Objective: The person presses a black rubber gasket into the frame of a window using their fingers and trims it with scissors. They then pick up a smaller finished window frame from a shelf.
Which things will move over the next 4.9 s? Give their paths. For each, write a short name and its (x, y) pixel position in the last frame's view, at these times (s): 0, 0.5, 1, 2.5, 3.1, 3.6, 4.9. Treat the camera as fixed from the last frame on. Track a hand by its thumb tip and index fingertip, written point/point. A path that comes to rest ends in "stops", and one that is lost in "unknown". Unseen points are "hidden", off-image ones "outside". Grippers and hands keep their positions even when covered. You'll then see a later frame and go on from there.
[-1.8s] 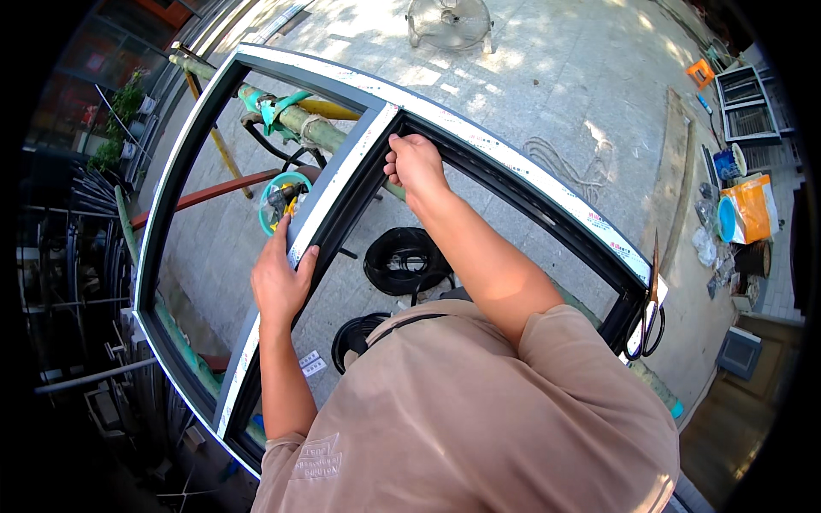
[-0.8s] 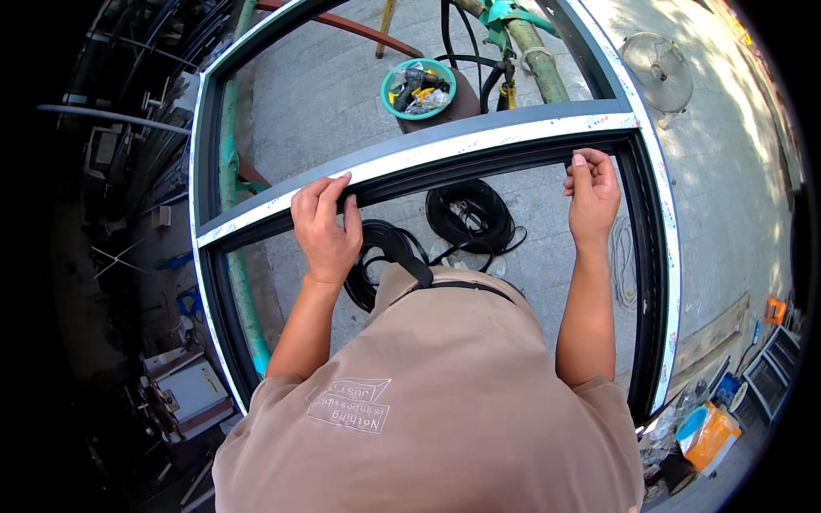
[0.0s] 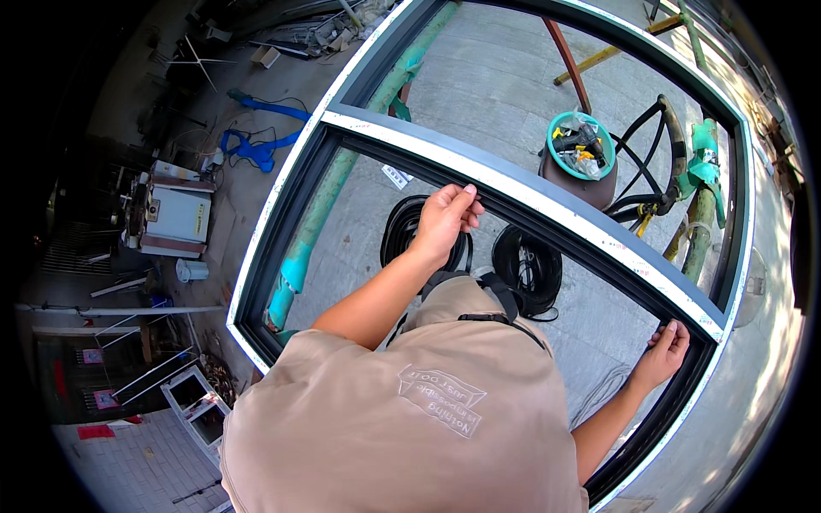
large window frame with white protective film: (520, 190) (507, 187) (495, 181) (533, 200) (600, 239) (626, 251) (613, 239)
left hand: (471, 189)/(476, 202) (457, 187)/(463, 198) (348, 164)/(326, 139) (349, 184)/(329, 160) (602, 182)/(617, 183) (617, 206)/(624, 208) (606, 201)/(605, 203)
right hand: (673, 324)/(670, 322) (672, 323)/(668, 323) (672, 322)/(669, 325) (665, 321)/(663, 327) (660, 415)/(685, 423) (649, 421)/(678, 427) (649, 304)/(660, 301)

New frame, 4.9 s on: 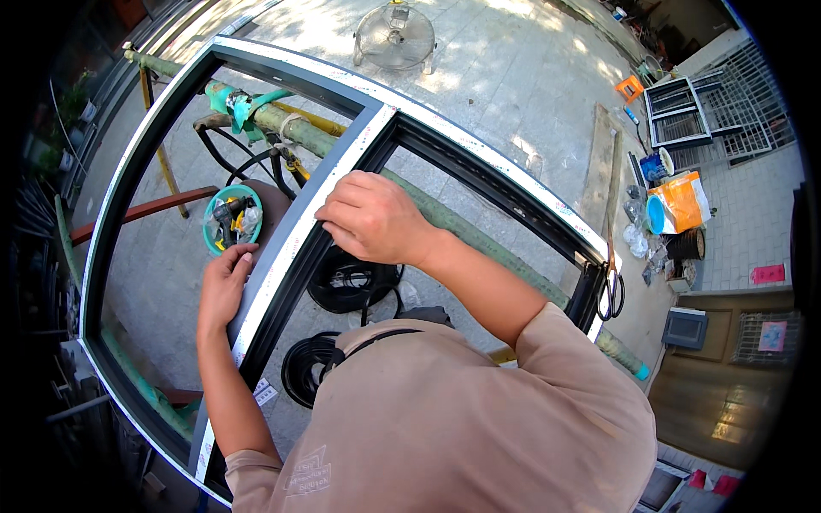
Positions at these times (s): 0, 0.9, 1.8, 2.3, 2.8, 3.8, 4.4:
large window frame with white protective film: (276, 263) (275, 285) (270, 308) (275, 295) (271, 303) (271, 256) (266, 275)
left hand: (249, 257)/(254, 252) (258, 263)/(261, 258) (264, 256)/(264, 250) (262, 257)/(266, 255) (262, 250)/(268, 247) (299, 160)/(298, 141) (309, 168)/(310, 171)
right hand: (333, 229)/(329, 217) (258, 202)/(271, 193) (277, 183)/(277, 184) (264, 191)/(277, 187) (268, 175)/(281, 174) (420, 354)/(424, 342) (451, 349)/(451, 326)

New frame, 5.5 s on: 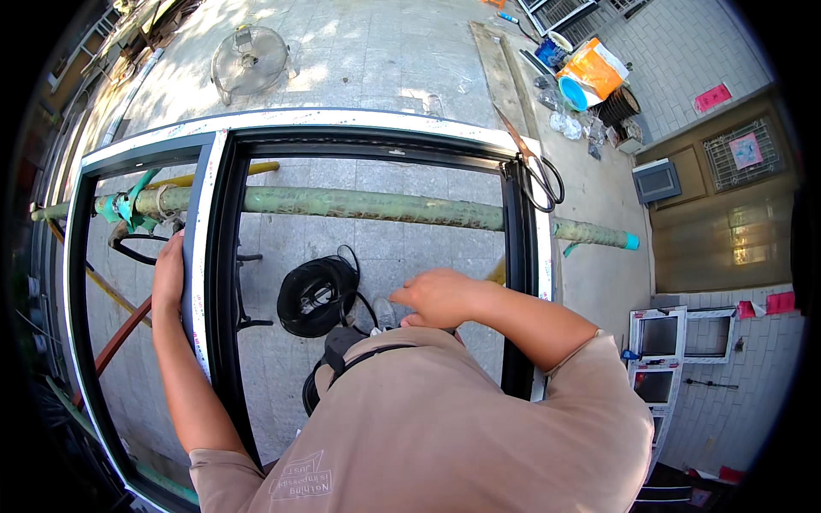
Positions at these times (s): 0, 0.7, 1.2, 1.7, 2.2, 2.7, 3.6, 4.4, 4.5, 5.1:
large window frame with white protective film: (199, 321) (211, 346) (207, 342) (203, 342) (200, 342) (210, 339) (211, 333) (248, 356) stops
black-handled scissors: (529, 159) (539, 159) (538, 151) (540, 150) (536, 150) (541, 146) (541, 150) (546, 150) (547, 148) (539, 150)
left hand: (177, 234)/(190, 232) (190, 226)/(198, 224) (185, 226)/(192, 225) (177, 231)/(180, 228) (180, 239)/(182, 238) (187, 230)/(198, 247) (186, 232)/(198, 247) (199, 221)/(217, 243) stops
right hand: (406, 324)/(401, 304) (537, 176)/(561, 153) (525, 170)/(545, 148) (527, 172)/(547, 150) (525, 179)/(545, 154) (532, 168)/(551, 153) (530, 168)/(550, 155) (536, 168)/(555, 152) (537, 169)/(557, 153) (531, 175)/(553, 159)

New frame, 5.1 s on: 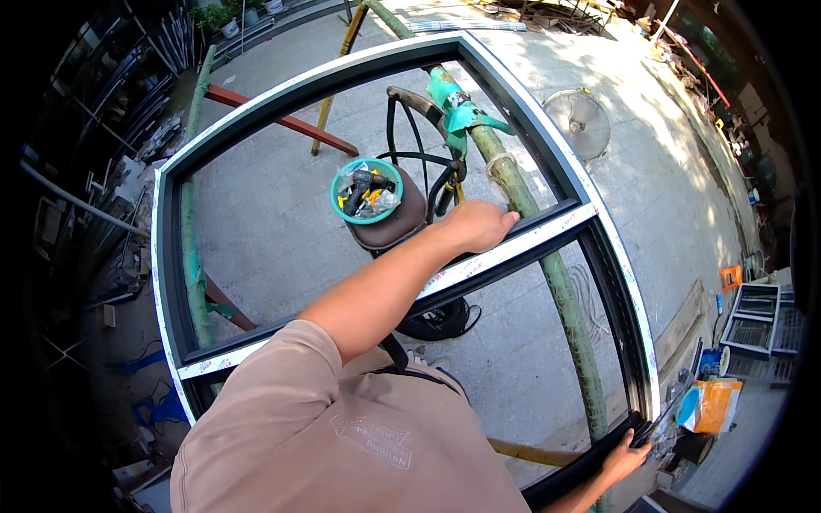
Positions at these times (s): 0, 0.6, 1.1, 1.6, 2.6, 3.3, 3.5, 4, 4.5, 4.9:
large window frame with white protective film: (391, 295) (390, 286) (383, 288) (383, 298) (363, 245) (343, 193) (354, 231) (343, 239) (342, 233) (356, 214)
black-handled scissors: (652, 427) (648, 432) (651, 429) (653, 428) (656, 407) (646, 363) (647, 363) (652, 355) stops
left hand: (517, 218)/(496, 233) (510, 226)/(509, 221) (516, 230)/(518, 215) (368, 339)/(372, 265) (343, 269)/(346, 220) (332, 191)/(337, 152) (333, 164)/(334, 123) (327, 176)/(325, 136) (338, 170)/(350, 133) (350, 161)/(375, 127)
right hand: (634, 434)/(650, 440) (633, 430)/(649, 435) (636, 429)/(652, 434) (639, 430)/(657, 435) (640, 414)/(657, 419) (628, 377)/(648, 377) (629, 371)/(651, 374) (630, 365)/(652, 371) (631, 362)/(653, 367) (627, 367)/(648, 372)

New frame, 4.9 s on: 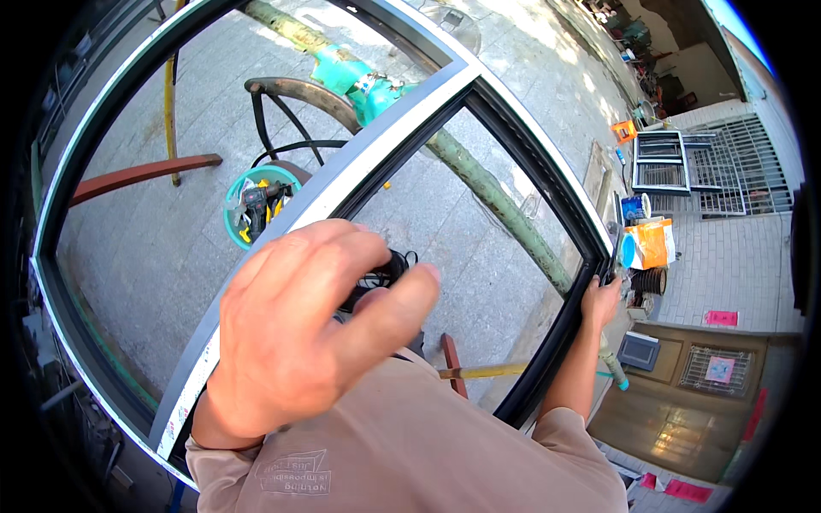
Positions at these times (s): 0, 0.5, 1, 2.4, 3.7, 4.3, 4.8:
large window frame with white protective film: (269, 244) (295, 213) (294, 217) (411, 305) (354, 318) stops
black-handled scissors: (612, 264) (607, 266) (609, 261) (624, 305) (624, 302) (624, 301) (636, 302)
left hand: (358, 302)/(408, 262) (284, 259)/(257, 202) (270, 247)/(247, 221) (369, 341)/(337, 316) (389, 339)/(348, 310) (393, 340)/(360, 310) (395, 343)/(363, 312)
right hand: (599, 280)/(616, 277) (591, 280)/(609, 277) (592, 274)/(611, 272) (613, 313)/(627, 308) (614, 311)/(628, 306) (615, 312)/(627, 307) (626, 311)/(638, 307)

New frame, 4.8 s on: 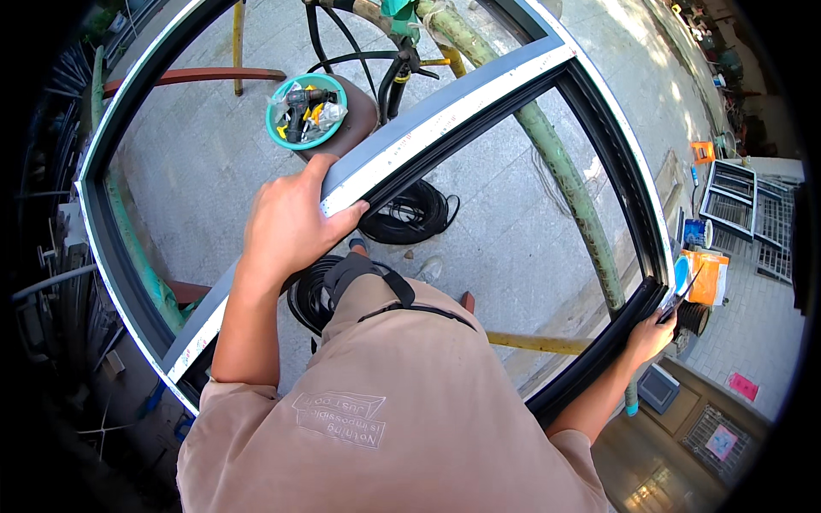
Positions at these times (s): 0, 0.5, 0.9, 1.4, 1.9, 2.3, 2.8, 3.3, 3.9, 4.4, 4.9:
large window frame with white protective film: (336, 192) (342, 190) (339, 189) (341, 187) (360, 143) (352, 140) (348, 149) (349, 161) stops
black-handled scissors: (675, 303) (514, 269) (433, 238) hidden hidden hidden hidden hidden hidden hidden hidden
left hand: (354, 210)/(331, 168) (354, 209)/(333, 164) (354, 212)/(331, 167) (351, 211)/(333, 166) (333, 196)/(315, 158) (329, 190)/(314, 157) (334, 194)/(316, 158) (342, 201)/(319, 160) stops
right hand: (661, 309)/(676, 310) (528, 300)/(528, 275) (430, 264)/(440, 242) (449, 272)/(457, 269) (460, 286)/(464, 289) (458, 284)/(461, 286) (460, 283)/(463, 285) stops

